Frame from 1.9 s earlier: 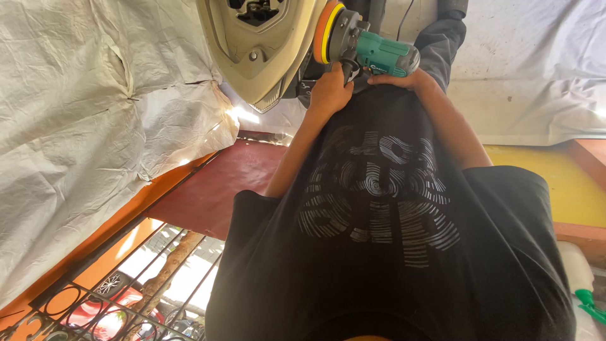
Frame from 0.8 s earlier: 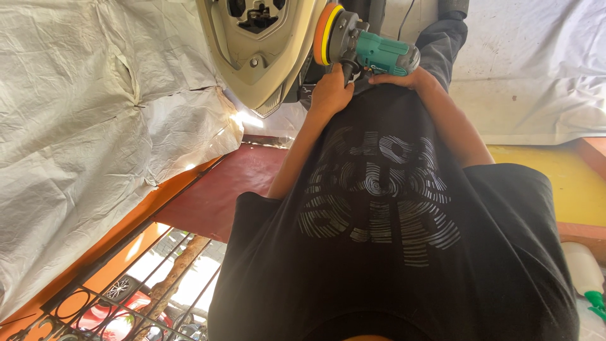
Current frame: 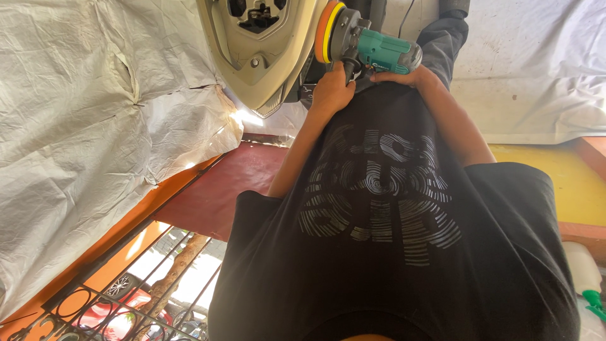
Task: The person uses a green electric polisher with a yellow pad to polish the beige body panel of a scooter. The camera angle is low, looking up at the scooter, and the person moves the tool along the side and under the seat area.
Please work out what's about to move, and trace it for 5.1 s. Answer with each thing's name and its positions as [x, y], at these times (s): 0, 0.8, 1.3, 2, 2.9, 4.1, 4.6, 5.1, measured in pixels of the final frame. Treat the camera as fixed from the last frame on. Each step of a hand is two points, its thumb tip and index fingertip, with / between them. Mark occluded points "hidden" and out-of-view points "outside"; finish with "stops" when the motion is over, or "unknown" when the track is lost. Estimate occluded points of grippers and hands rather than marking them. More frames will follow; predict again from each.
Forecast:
green electric polisher with yellow pad: [369, 47] [370, 46] [370, 46] [369, 45] [368, 42] [368, 36] stops
right hand: [373, 79]/[369, 64] [375, 78]/[370, 63] [372, 79]/[370, 63] [375, 76]/[371, 59] [375, 74]/[373, 56] [375, 68]/[375, 55] [375, 67]/[374, 52] [376, 65]/[376, 51]

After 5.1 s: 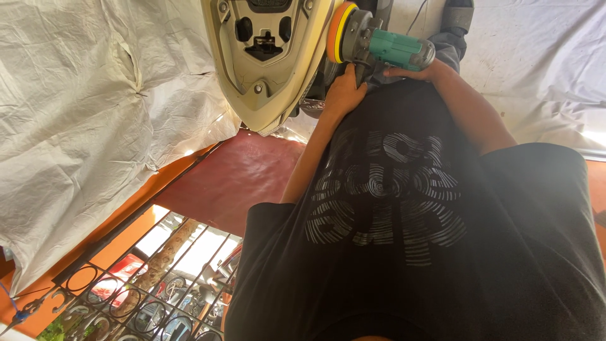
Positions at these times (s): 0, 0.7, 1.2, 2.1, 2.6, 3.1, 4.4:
left hand: [362, 86]/[351, 69] [363, 83]/[352, 67] [362, 82]/[354, 67] [362, 83]/[351, 63] [360, 81]/[349, 62] [362, 80]/[350, 61] [360, 74]/[351, 62]

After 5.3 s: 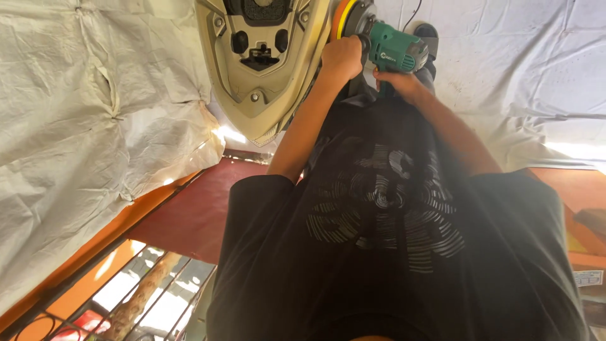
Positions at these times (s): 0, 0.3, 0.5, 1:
left hand: [349, 58]/[349, 53] [357, 44]/[356, 50] [368, 37]/[365, 43] [384, 28]/[380, 29]
right hand: [375, 76]/[374, 70] [378, 77]/[380, 81] stops

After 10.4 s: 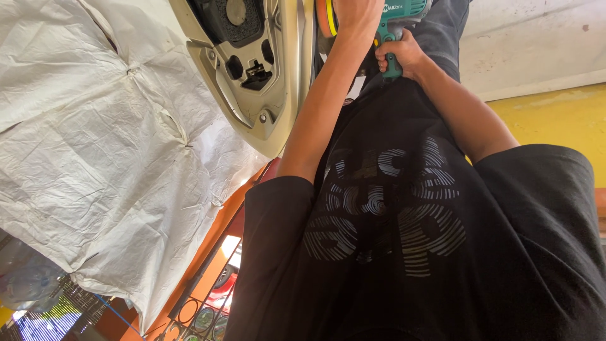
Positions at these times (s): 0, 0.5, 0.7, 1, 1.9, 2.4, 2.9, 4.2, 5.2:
green electric polisher with yellow pad: [388, 12] [391, 9] [396, 5] outside outside outside outside outside outside
right hand: [379, 51]/[380, 47] [381, 48]/[381, 43] [387, 46]/[386, 38] [389, 40]/[390, 36] [410, 20]/[411, 15] [402, 19]/[400, 18] [397, 18]/[396, 19] [402, 20]/[393, 14] [405, 17]/[395, 9]

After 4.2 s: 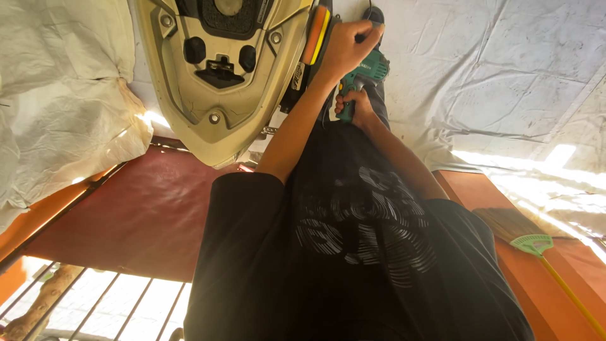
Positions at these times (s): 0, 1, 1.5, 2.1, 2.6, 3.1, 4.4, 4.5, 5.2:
left hand: [381, 32]/[366, 48] [381, 30]/[369, 44] [382, 31]/[368, 44] [379, 31]/[363, 45] [380, 31]/[365, 46] [379, 32]/[364, 45] [369, 27]/[359, 43] stops

